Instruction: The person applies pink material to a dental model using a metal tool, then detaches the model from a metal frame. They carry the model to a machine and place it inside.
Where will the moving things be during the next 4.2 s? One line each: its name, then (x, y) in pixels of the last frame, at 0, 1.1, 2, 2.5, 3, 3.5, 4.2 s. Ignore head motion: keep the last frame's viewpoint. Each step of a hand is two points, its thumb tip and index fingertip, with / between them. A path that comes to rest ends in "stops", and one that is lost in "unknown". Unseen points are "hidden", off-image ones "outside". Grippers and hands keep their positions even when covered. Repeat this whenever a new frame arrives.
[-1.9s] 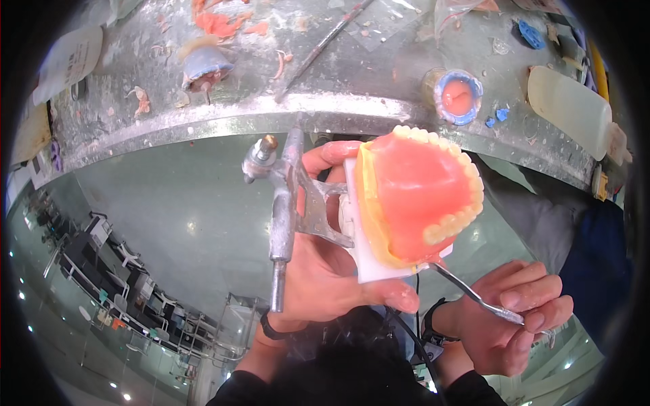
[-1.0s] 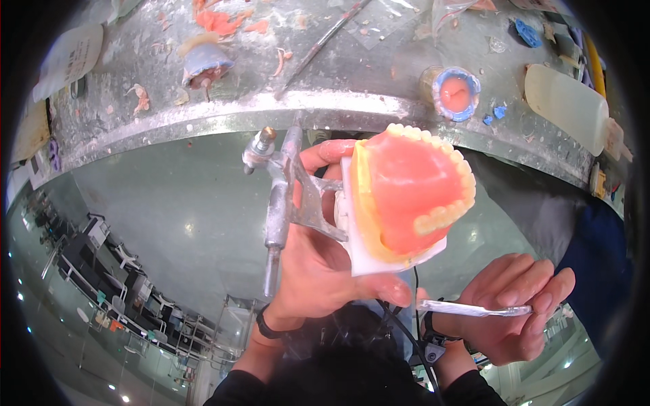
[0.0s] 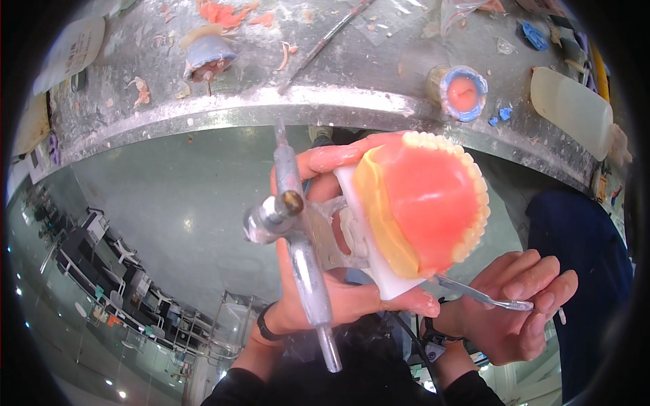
denture model on metal articulator frame: (391, 215) (398, 213) (399, 210) (402, 205) (401, 210) (389, 201) (392, 206)
double-ended metal dental spatula: (503, 303) (507, 317) (523, 288) (517, 258) (537, 283) (535, 220) (508, 244)
left hand: (417, 362)/(359, 144) (434, 326)/(357, 145) (444, 314)/(326, 144) (464, 290)/(337, 138) (437, 286)/(350, 153) (420, 295)/(348, 145) (418, 289)/(347, 143)
right hand: (539, 324)/(543, 301) (530, 342)/(538, 316) (560, 304)/(560, 280) (558, 265)/(548, 247) (564, 265)/(553, 252) (526, 211)/(512, 186) (486, 244)/(497, 196)

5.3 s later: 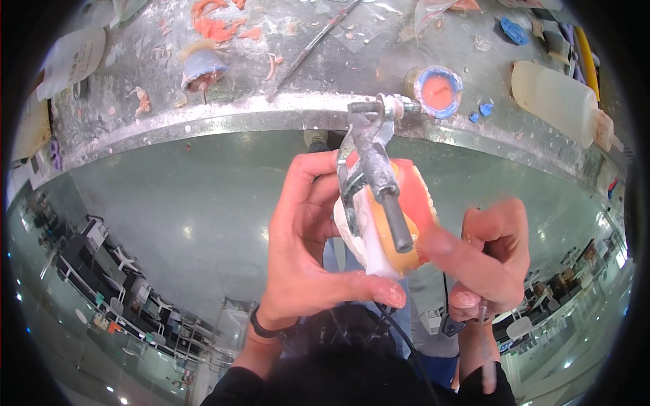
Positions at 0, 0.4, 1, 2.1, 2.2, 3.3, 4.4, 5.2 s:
denture model on metal articulator frame: (388, 211) (388, 210) (389, 210) (376, 196) (377, 195) (393, 188) (397, 209) (399, 220)
double-ended metal dental spatula: (483, 304) (481, 314) (504, 311) (504, 169) (503, 167) (501, 243) (485, 268) (484, 267)
left hand: (409, 292)/(352, 152) (406, 290)/(350, 154) (404, 282)/(367, 153) (412, 250)/(353, 139) (412, 247)/(351, 137) (391, 313)/(365, 105) (380, 330)/(375, 116) (386, 282)/(372, 138)
right hand: (424, 290)/(427, 232) (416, 303)/(420, 261) (469, 333)/(447, 278) (518, 183)/(518, 163) (516, 181)/(515, 161) (548, 264)/(536, 245) (527, 284)/(519, 270) (530, 283)/(521, 263)

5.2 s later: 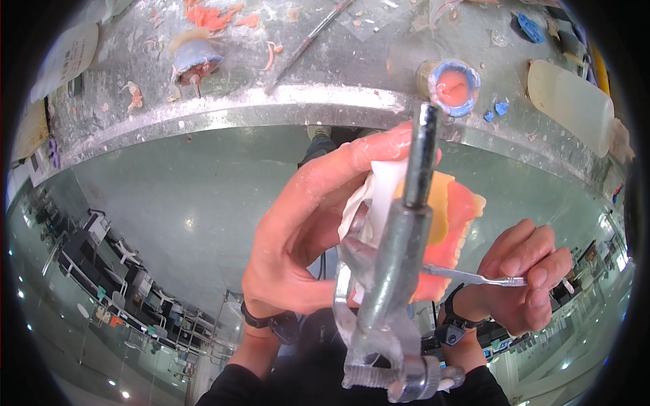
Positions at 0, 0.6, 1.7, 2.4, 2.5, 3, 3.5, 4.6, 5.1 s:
denture model on metal articulator frame: (414, 235) (414, 250) (337, 179) (361, 184) (378, 192) (393, 219) (388, 220) (349, 191) (331, 183)
double-ended metal dental spatula: (498, 281) (497, 291) (520, 159) (528, 201) (525, 249) (488, 249) (491, 252) (541, 233) (471, 152)
left hand: (396, 300)/(387, 140) (376, 360)/(389, 151) (261, 240)/(334, 94) (238, 206)/(311, 144) (239, 215)/(318, 151) (225, 242)/(344, 151) (309, 191)/(413, 130) (235, 194)/(367, 108) (206, 184)/(348, 99)
right hand: (542, 301)/(535, 280) (540, 308)/(530, 289) (545, 184)/(536, 159) (579, 223)/(566, 194) (571, 269)/(561, 235) (553, 294)/(534, 253) (539, 309)/(540, 276) (590, 218)/(570, 230) (463, 149)/(460, 98)

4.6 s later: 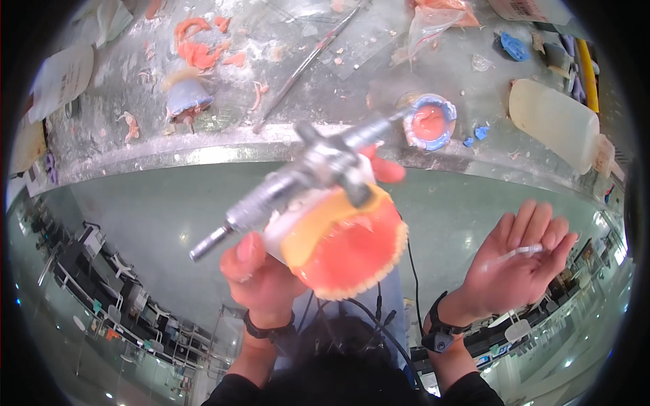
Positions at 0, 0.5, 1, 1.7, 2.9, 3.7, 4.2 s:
denture model on metal articulator frame: (330, 228) (315, 221) (336, 236) (356, 236) (338, 248) (332, 254) (339, 246)
double-ended metal dental spatula: (520, 252) (449, 180) (445, 320) (447, 327) (435, 329) (439, 346) (431, 336)
left hand: (234, 241)/(350, 145) (210, 230)/(333, 137) (202, 274)/(338, 142) (280, 287)/(364, 159) (171, 266)/(379, 131) (191, 282)/(337, 135) (236, 288)/(345, 125)
right hand: (571, 234)/(548, 248) (443, 177)/(440, 128) (430, 288)/(403, 241) (419, 296)/(396, 253) (420, 307)/(390, 260) (402, 338)/(364, 295) (397, 308)/(378, 254)

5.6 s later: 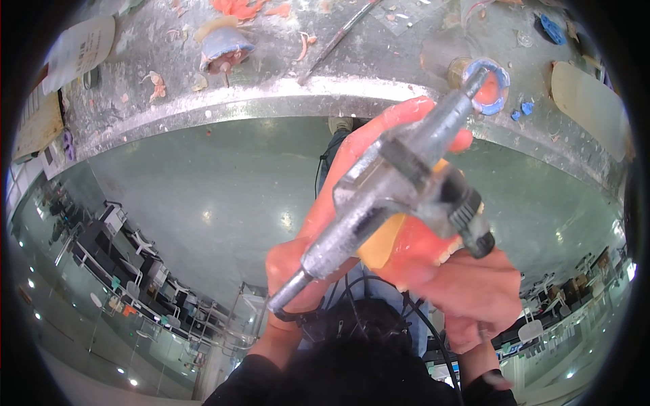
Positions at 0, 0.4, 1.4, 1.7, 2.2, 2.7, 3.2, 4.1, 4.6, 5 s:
denture model on metal articulator frame: (401, 215) (416, 208) (417, 200) (410, 197) (403, 227) (412, 209) (445, 240) (415, 261) (420, 259) (393, 211)
double-ended metal dental spatula: (483, 333) (473, 324) (488, 343) (478, 347) (551, 259) (556, 183) (553, 250) (516, 258) (526, 247) (519, 169)
left hand: (257, 269)/(409, 106) (335, 280)/(388, 93) (384, 266)/(374, 91) (367, 262)/(374, 89) (391, 302)/(372, 100) (359, 259)/(396, 99) (380, 264)/(467, 137) (428, 228)/(471, 187) (414, 243)/(464, 187) (351, 202)/(412, 111)
right hand: (431, 321)/(413, 272) (440, 312)/(423, 281) (435, 317)/(421, 271) (435, 312)/(414, 270) (592, 281)/(551, 211) (590, 222)/(571, 188) (573, 289)/(573, 263) (556, 250)/(539, 251) (567, 232)/(549, 239) (515, 161)/(514, 121)

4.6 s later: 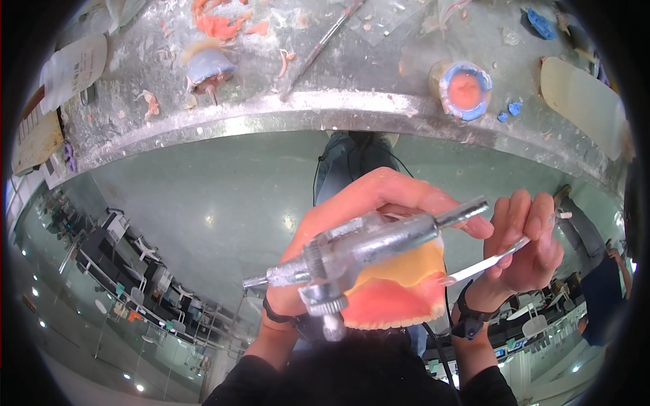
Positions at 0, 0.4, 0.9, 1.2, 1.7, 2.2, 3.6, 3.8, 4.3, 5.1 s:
denture model on metal articulator frame: (384, 270) (360, 225) (328, 253) (329, 265) (353, 285) (362, 290) (388, 279) (387, 278) (397, 275) (378, 277)
double-ended metal dental spatula: (508, 252) (500, 173) (491, 160) (495, 189) (488, 342) (470, 338) (515, 331) (506, 327) (479, 329) (480, 333)
left hand: (365, 259)/(436, 197) (312, 222)/(383, 125) (254, 228)/(364, 144) (248, 244)/(365, 180) (297, 262)/(411, 232) (295, 262)/(426, 249) (355, 267)/(414, 209) (362, 264)/(418, 211) (373, 262)/(428, 224) (315, 217)/(412, 203)
right hand: (553, 236)/(532, 243) (496, 165)/(494, 124) (480, 166)/(479, 113) (485, 175)/(479, 131) (410, 316)/(408, 305) (417, 309)/(403, 300) (475, 342)/(434, 295) (486, 340)/(438, 291) (460, 334)/(421, 286) (459, 335)/(419, 287)

